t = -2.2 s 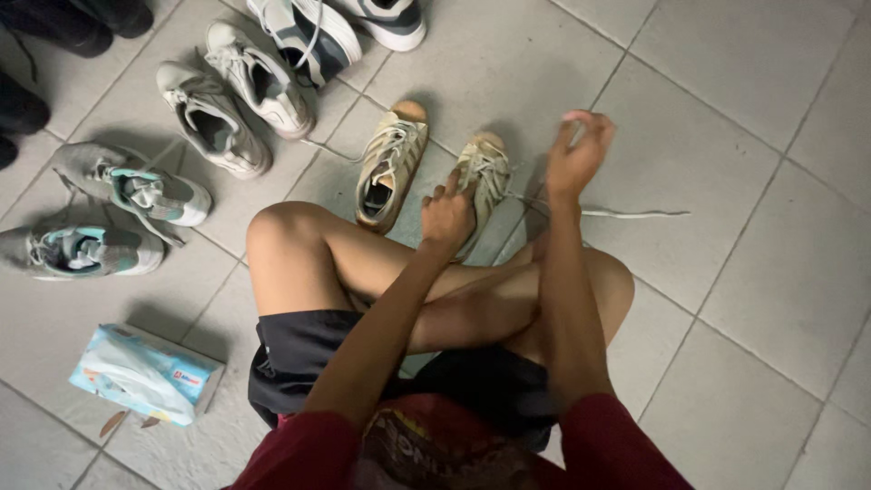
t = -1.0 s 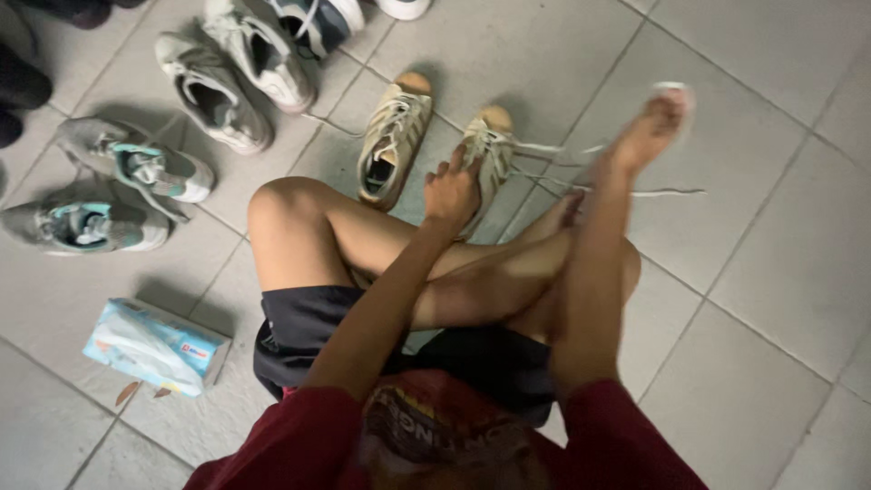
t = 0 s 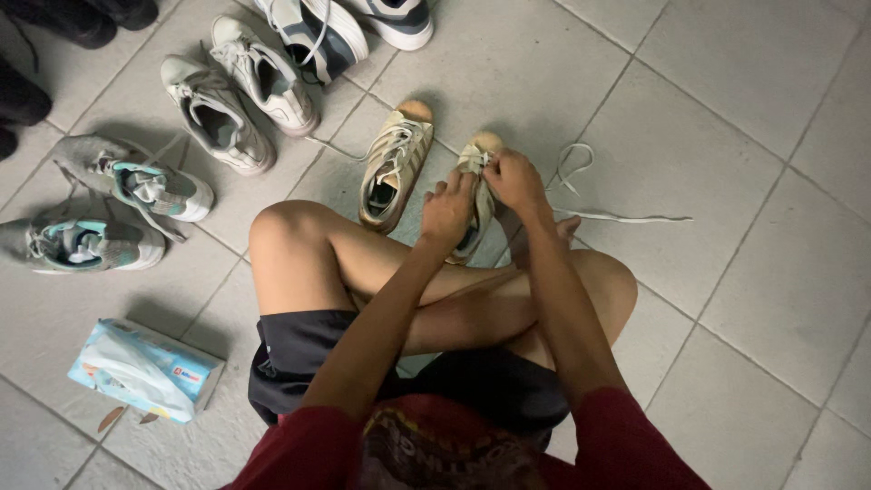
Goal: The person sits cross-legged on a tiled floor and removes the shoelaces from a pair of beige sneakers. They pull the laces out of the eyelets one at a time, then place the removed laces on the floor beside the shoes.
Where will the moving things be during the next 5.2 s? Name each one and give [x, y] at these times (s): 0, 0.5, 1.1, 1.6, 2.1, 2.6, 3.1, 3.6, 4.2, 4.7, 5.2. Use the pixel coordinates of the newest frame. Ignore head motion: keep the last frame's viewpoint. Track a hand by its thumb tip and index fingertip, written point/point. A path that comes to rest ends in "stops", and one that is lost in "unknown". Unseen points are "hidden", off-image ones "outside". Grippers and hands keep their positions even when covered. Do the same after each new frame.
beige striped sneaker: [475, 195] [476, 190] [478, 193] [473, 184] [489, 188] [475, 177] [478, 173] [484, 171] [474, 167] [461, 172] [471, 177]
white shoelace: [542, 188] [542, 183] [546, 186] [540, 180] [516, 165] [498, 169] [527, 153] [529, 175] [504, 164] [523, 167] [490, 161]
left hand: [466, 200]/[469, 175] [466, 195]/[465, 174] [465, 194]/[468, 171] [473, 199]/[467, 156] [482, 203]/[482, 165] [462, 196]/[451, 159] [464, 201]/[458, 163] [464, 203]/[463, 169] [461, 207]/[453, 175] [454, 206]/[441, 171] [463, 206]/[459, 169]
right hand: [486, 165]/[496, 162] [492, 159]/[494, 155] [501, 153]/[502, 139] [490, 150]/[495, 150] [521, 134]/[520, 169] [536, 137]/[489, 170] [555, 163]/[530, 149] [565, 175]/[606, 125] [512, 160]/[513, 137] [574, 183]/[575, 160] [477, 153]/[478, 147]

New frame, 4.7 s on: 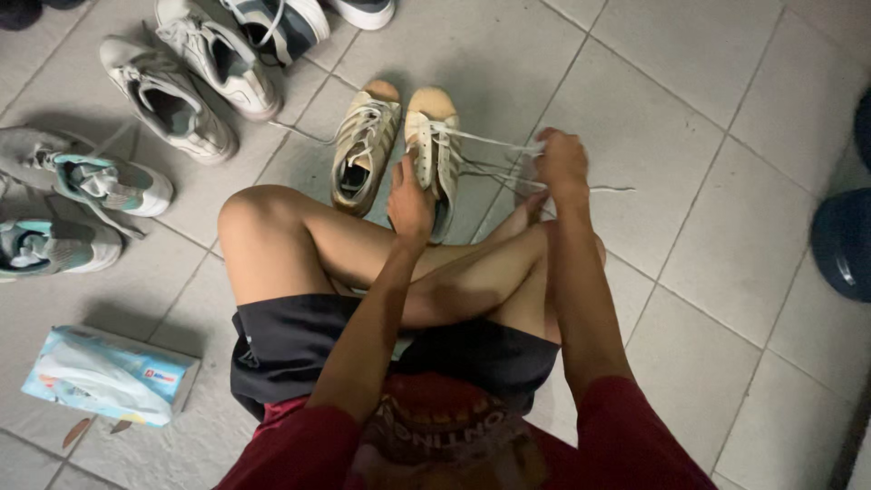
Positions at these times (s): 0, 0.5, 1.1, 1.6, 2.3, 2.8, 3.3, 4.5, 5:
beige striped sneaker: [433, 155] [443, 159] [455, 166] [458, 166] [454, 167] [467, 167] [448, 174] [442, 171] [450, 175]
white shoelace: [493, 150] [462, 143] [468, 147] [477, 142] [465, 140] [504, 141] [494, 159] [510, 158] [533, 137]
left hand: [428, 189]/[413, 155] [437, 189]/[432, 152] [440, 191]/[445, 157] [441, 189]/[448, 157] [443, 190]/[444, 155] [447, 185]/[449, 160] [435, 187]/[435, 155] [439, 190]/[436, 150] [437, 187]/[443, 155]
right hand: [542, 163]/[542, 141] [449, 135]/[449, 129] [472, 148]/[471, 133] [491, 131]/[497, 104] [474, 140]/[478, 121] [612, 111]/[624, 115] [624, 118]/[622, 104] [458, 125]/[460, 122] unknown

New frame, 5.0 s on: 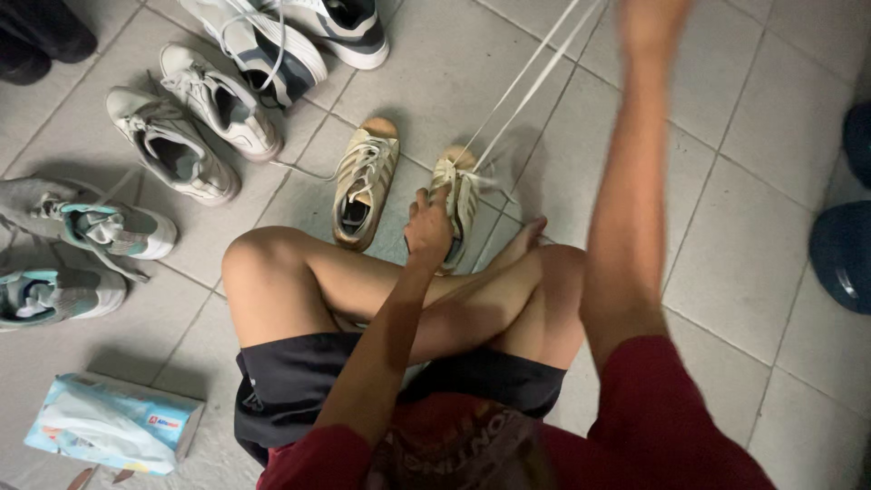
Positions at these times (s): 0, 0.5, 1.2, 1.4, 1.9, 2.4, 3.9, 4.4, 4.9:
white shoelace: [534, 165] [567, 136] [473, 165] [461, 145] [453, 151] [505, 118] hidden [559, 114] [539, 126]
left hand: [442, 216]/[447, 185] [441, 220]/[444, 187] [440, 215]/[446, 184] [445, 217]/[453, 188] [448, 215]/[456, 186] [442, 218]/[450, 186] [515, 128]/[438, 77] [487, 95]/[498, 88] unknown

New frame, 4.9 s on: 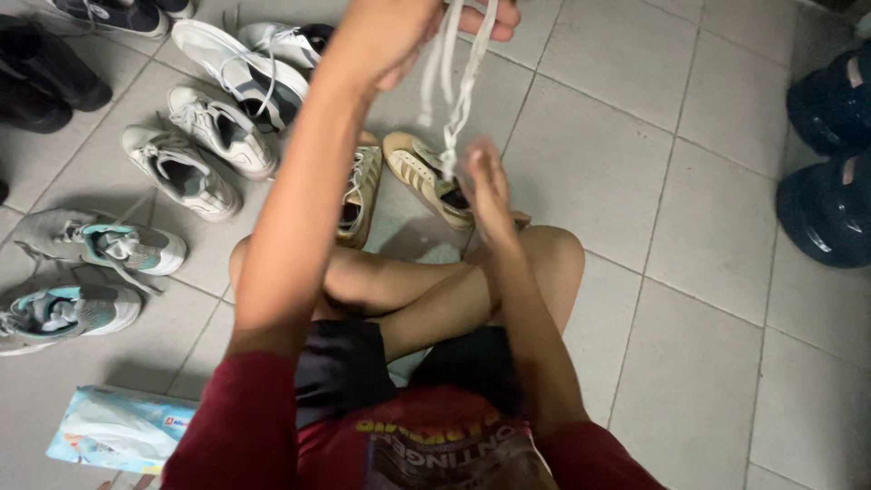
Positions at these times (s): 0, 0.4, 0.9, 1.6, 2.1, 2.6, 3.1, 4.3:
beige striped sneaker: [429, 178] [429, 178] [429, 178] [423, 128] [439, 133] stops
beige striped sneaker: [361, 189] [361, 189] [361, 189] [361, 189] [393, 151] [403, 158] [401, 190] [406, 190]
white shoelace: [486, 93] [475, 102] [460, 113] [463, 77] [455, 63] [442, 58] [454, 98] [454, 98]
white shoelace: [361, 173] [361, 173] hidden hidden [388, 140] [394, 154] [393, 174] [403, 173]
right hand: [485, 162]/[478, 147] [477, 157]/[439, 152] [493, 143]/[490, 150] [446, 175]/[447, 110] [459, 81]/[460, 65] [450, 76]/[456, 48] [426, 206]/[426, 193] [418, 209]/[427, 180]

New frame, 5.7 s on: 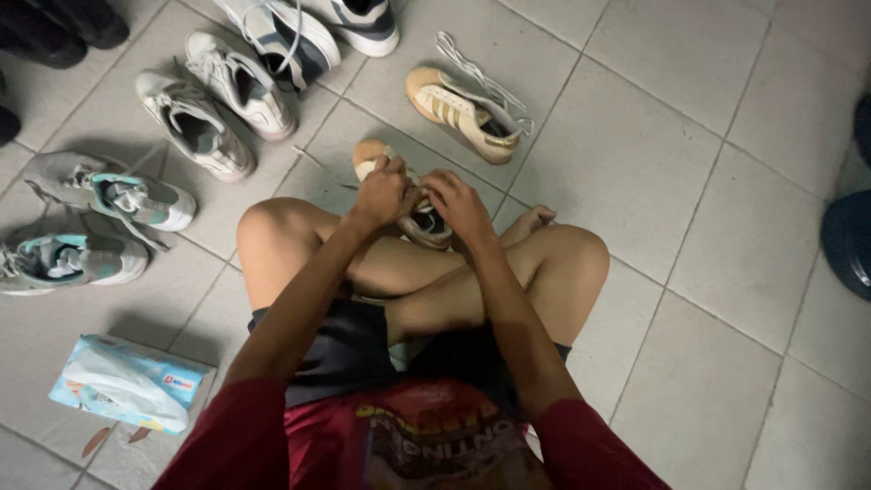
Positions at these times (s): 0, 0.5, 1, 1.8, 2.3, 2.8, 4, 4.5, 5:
beige striped sneaker: [404, 195] [403, 185] [415, 185] [392, 189] [406, 180] [405, 178] [421, 178] [426, 181] [429, 181]
white shoelace: [408, 182] [437, 169] [409, 168] [386, 173] [405, 160] [401, 169] [415, 171] [416, 181] [417, 179]
left hand: [419, 196]/[409, 189] [410, 182]/[405, 182] [414, 193]/[416, 188] [409, 218]/[399, 204] [425, 190]/[416, 182] [407, 231]/[419, 226] [403, 179]/[399, 158] [416, 179]/[411, 176] [418, 178]/[411, 180]
right hand: [432, 196]/[428, 181] [556, 129]/[555, 139] [428, 188]/[426, 167] [421, 190]/[427, 171] [427, 183]/[434, 178] [432, 176]/[438, 171] [423, 186]/[424, 177] [432, 193]/[432, 189] [424, 177]/[431, 176]

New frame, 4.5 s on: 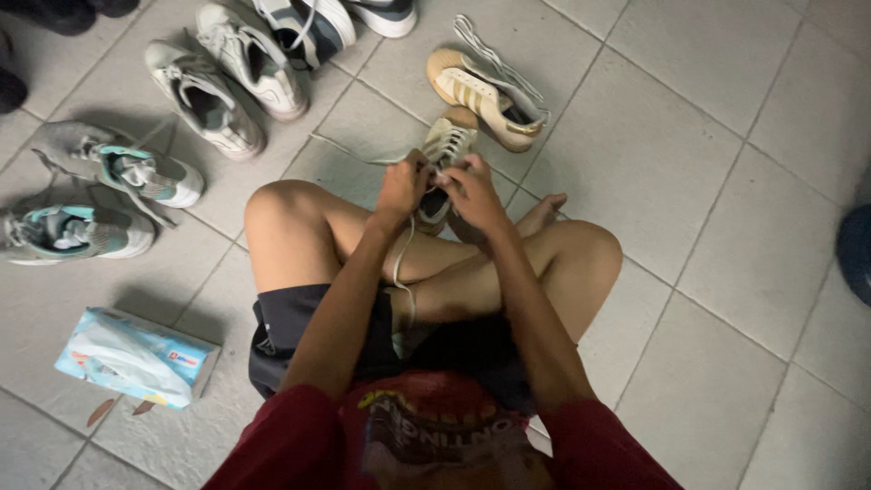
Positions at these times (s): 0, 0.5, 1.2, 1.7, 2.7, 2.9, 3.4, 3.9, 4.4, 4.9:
white shoelace: [430, 166] [431, 164] [434, 155] [429, 152] [445, 226] [437, 225] [420, 205] [423, 205] [421, 193] [418, 178]
left hand: [430, 164]/[425, 160] [431, 163]/[425, 165] [426, 167]/[421, 165] [418, 168]/[412, 167] [422, 174]/[418, 172] [424, 176]/[419, 171] [434, 165]/[433, 155] [442, 158]/[438, 152] [426, 131]/[427, 120] [430, 150]/[430, 136]
right hand: [446, 179]/[446, 175] [439, 162]/[446, 162] [434, 176]/[439, 172] [430, 170]/[439, 163] [455, 285]/[452, 283] [461, 216]/[464, 212] [444, 176]/[449, 166] [433, 173]/[445, 164] stops

